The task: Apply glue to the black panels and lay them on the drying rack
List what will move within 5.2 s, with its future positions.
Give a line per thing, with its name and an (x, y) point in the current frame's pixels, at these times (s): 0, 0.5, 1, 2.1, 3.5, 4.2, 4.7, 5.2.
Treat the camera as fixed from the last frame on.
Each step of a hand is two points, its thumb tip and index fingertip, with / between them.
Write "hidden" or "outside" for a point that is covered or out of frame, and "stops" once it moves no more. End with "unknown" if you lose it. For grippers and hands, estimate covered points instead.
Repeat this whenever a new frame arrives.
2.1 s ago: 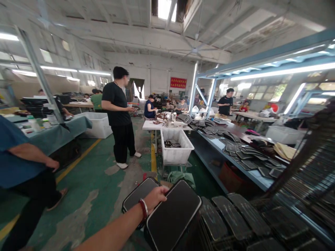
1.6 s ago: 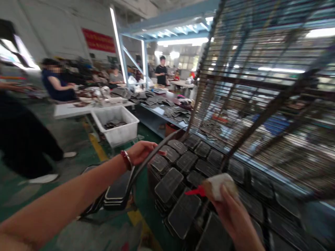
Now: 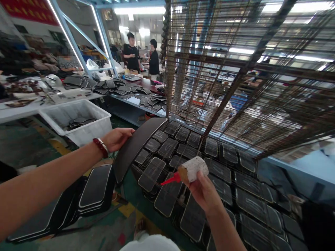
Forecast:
black panel with white edging: (135, 145) (133, 185) (128, 211) (129, 205) (142, 190) (142, 181) (142, 171) (152, 167)
glue bottle with red nozzle: (191, 172) (213, 166) (214, 164) (214, 176) (208, 183) (188, 195) (186, 196) (205, 187)
left hand: (133, 138)/(137, 135) (131, 169)/(135, 164) (130, 183)/(141, 181) (130, 177)/(141, 175) (137, 170)/(142, 162) (135, 166)/(140, 160) (133, 160)/(135, 153) (137, 168)/(137, 163)
right hand: (199, 171)/(195, 165) (221, 165)/(217, 157) (219, 163)/(217, 156) (218, 177)/(217, 162) (210, 182)/(213, 173) (187, 199)/(196, 181) (184, 202)/(196, 181) (203, 190)/(213, 180)

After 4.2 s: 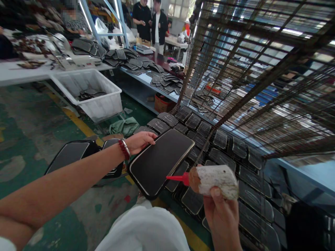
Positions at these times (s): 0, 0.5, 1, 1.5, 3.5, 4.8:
black panel with white edging: (161, 160) (160, 151) (169, 149) (169, 147) (163, 149) (160, 159)
glue bottle with red nozzle: (211, 181) (209, 182) (231, 178) (210, 185) (190, 170) (243, 165)
left hand: (155, 145)/(159, 140) (152, 139)/(154, 133) (154, 147)/(154, 142) (157, 147)/(156, 141) (130, 131)/(137, 142) (151, 150)/(164, 147)
right hand: (213, 186)/(219, 170) (209, 188)/(219, 170) (230, 180)/(240, 173) (207, 191)/(221, 179) (200, 167)/(190, 161) (250, 164)/(251, 156)

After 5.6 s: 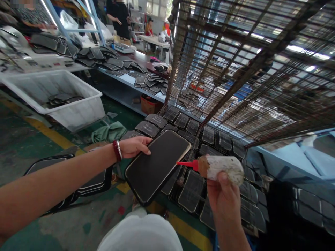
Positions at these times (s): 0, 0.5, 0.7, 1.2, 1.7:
black panel with white edging: (158, 165) (154, 164) (153, 163) (148, 154) (148, 160)
glue bottle with red nozzle: (219, 169) (208, 177) (204, 181) (205, 183) (185, 155)
left hand: (151, 156)/(163, 147) (148, 155)/(158, 149) (145, 153)/(156, 150) (140, 148)/(146, 142) (138, 159)/(142, 150)
right hand: (221, 170)/(224, 160) (207, 180)/(214, 164) (203, 187)/(210, 167) (202, 188)/(211, 170) (188, 153)/(189, 148)

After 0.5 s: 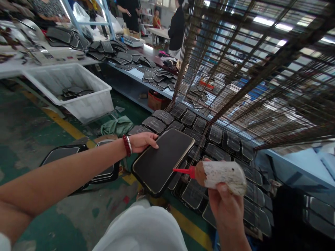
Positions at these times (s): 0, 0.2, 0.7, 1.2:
black panel with white edging: (163, 160) (162, 158) (157, 149) (157, 155)
glue bottle with red nozzle: (219, 176) (215, 180) (216, 183) (196, 153)
left hand: (158, 150)/(167, 145) (155, 148)/(165, 145) (149, 143)/(155, 137) (147, 153)/(151, 145)
right hand: (219, 180)/(226, 164) (214, 186)/(222, 167) (214, 187)/(222, 170) (199, 150)/(200, 146)

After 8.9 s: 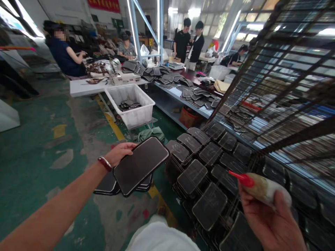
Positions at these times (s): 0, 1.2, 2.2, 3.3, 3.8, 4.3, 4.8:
black panel with white edging: (141, 165) (183, 193) (183, 175) (199, 182) (199, 175) (196, 164) (199, 164)
glue bottle with red nozzle: (266, 191) (321, 186) (324, 210) (301, 219) (277, 221) (281, 226) (305, 231)
left hand: (134, 156)/(140, 149) (180, 160)/(194, 161) (180, 153)/(192, 153) (191, 162)/(196, 154) (190, 157)/(195, 151) (186, 152)/(188, 146) unknown
right hand: (279, 191)/(268, 181) outside/(329, 173) outside/(326, 189) (309, 220)/(306, 208) (281, 228)/(289, 208) (282, 231)/(294, 214) (305, 232)/(317, 226)

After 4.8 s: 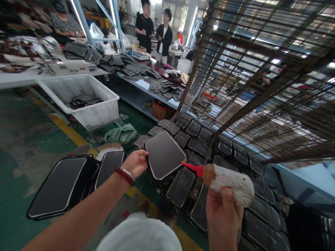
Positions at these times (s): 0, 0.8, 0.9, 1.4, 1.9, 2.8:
black panel with white edging: (159, 153) (165, 152) (164, 153) (155, 140) (157, 145) (159, 157)
glue bottle with red nozzle: (227, 183) (210, 189) (220, 186) (204, 178) (184, 171) (215, 180)
right hand: (226, 184)/(234, 177) (206, 192)/(220, 181) (213, 189)/(229, 178) (213, 178)/(203, 170) (194, 171)/(188, 165) (224, 176)/(211, 165)

